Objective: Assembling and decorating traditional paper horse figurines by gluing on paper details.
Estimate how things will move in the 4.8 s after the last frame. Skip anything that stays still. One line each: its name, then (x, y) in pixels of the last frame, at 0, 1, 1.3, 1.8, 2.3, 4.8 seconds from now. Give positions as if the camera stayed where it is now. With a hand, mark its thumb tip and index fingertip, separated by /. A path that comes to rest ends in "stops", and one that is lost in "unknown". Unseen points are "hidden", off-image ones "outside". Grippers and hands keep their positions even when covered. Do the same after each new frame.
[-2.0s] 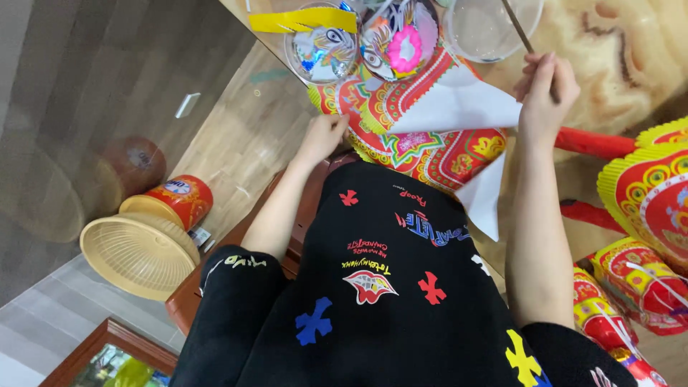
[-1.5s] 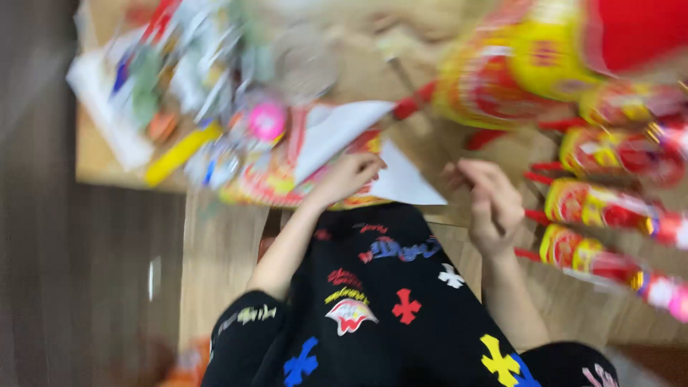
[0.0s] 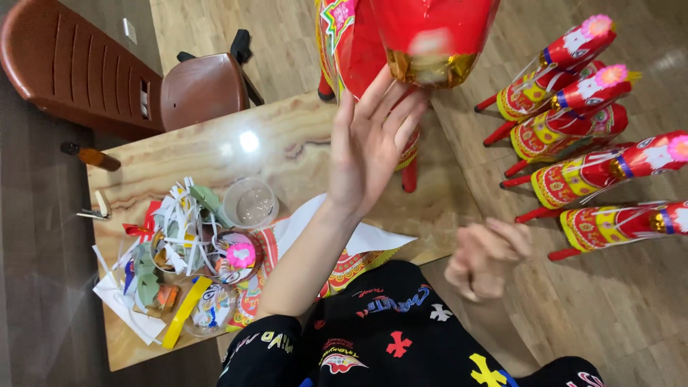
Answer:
wooden glue brush with white tip: (451, 172) (455, 168) (473, 156) (436, 184) (447, 161) (231, 213)
left hand: (345, 92)/(393, 62) (347, 105)/(389, 75) (344, 109)/(380, 77) (350, 112)/(381, 75) (350, 116)/(379, 82) (150, 251)/(154, 248)
right hand: (459, 248)/(462, 225) (462, 255)/(459, 232) (474, 245)/(469, 224) (453, 276)/(451, 259) (454, 275)/(453, 243) (212, 265)/(183, 226)

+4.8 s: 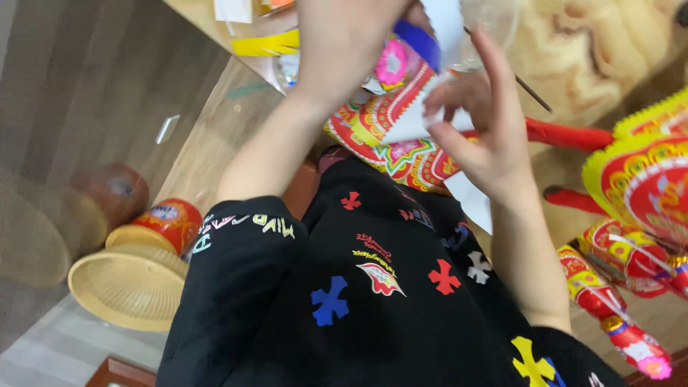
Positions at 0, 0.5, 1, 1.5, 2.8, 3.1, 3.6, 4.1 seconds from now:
blue zigzag-edged paper strip: (428, 43) (485, 160) (653, 208) (636, 267) outside outside outside outside
left hand: (418, 15)/(421, 13) (468, 21)/(422, 40) outside/(634, 251) outside outside outside outside outside
right hand: (430, 125)/(476, 35) (534, 160)/(532, 142) outside outside unknown

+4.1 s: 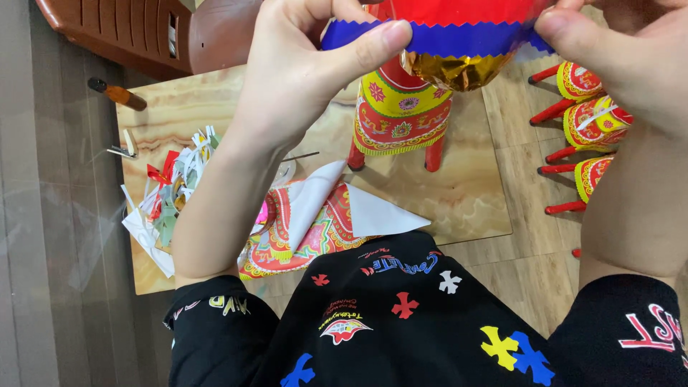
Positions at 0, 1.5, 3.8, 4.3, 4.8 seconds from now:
wooden glue brush with white tip: (295, 158) hidden (397, 143) (306, 186) (254, 189)
blue zigzag-edged paper strip: (457, 39) (411, 66) hidden hidden (479, 60)
right hand: (553, 25)/(553, 25) (410, 214)/(406, 203) (417, 187)/(411, 184) (329, 198)/(325, 191) (344, 171)/(340, 161)

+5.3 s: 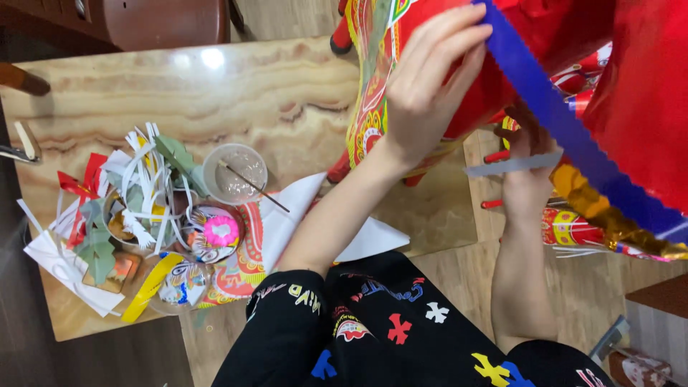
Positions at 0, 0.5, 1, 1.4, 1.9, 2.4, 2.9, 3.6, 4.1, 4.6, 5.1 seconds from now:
wooden glue brush with white tip: (254, 186) (254, 186) (254, 186) (254, 186) (254, 186) (254, 186) (254, 186) (188, 221) (325, 248) (334, 246) (218, 297)
blue zigzag-edged paper strip: (564, 124) (569, 124) (558, 129) (554, 149) (550, 154) (548, 153) (548, 153) (548, 153) (520, 124) (495, 123) (494, 116)
left hand: (478, 44)/(478, 25) (478, 50)/(489, 13) (483, 60)/(489, 6) (468, 41)/(489, 4) (486, 63)/(495, 8) (465, 75)/(472, 18) (233, 203)/(226, 174) (180, 224)/(182, 214) (290, 273)/(290, 255) (285, 279)/(282, 259) (218, 268)/(214, 260)
right hand: (524, 129)/(533, 107) (522, 121)/(529, 94) (520, 127)/(531, 110) (533, 133)/(534, 121) (533, 132)/(533, 114) (548, 152)/(565, 124) (476, 173)/(472, 164) (486, 165)/(482, 140) (490, 140)/(488, 114) (476, 135)/(460, 118) (497, 132)/(480, 116)

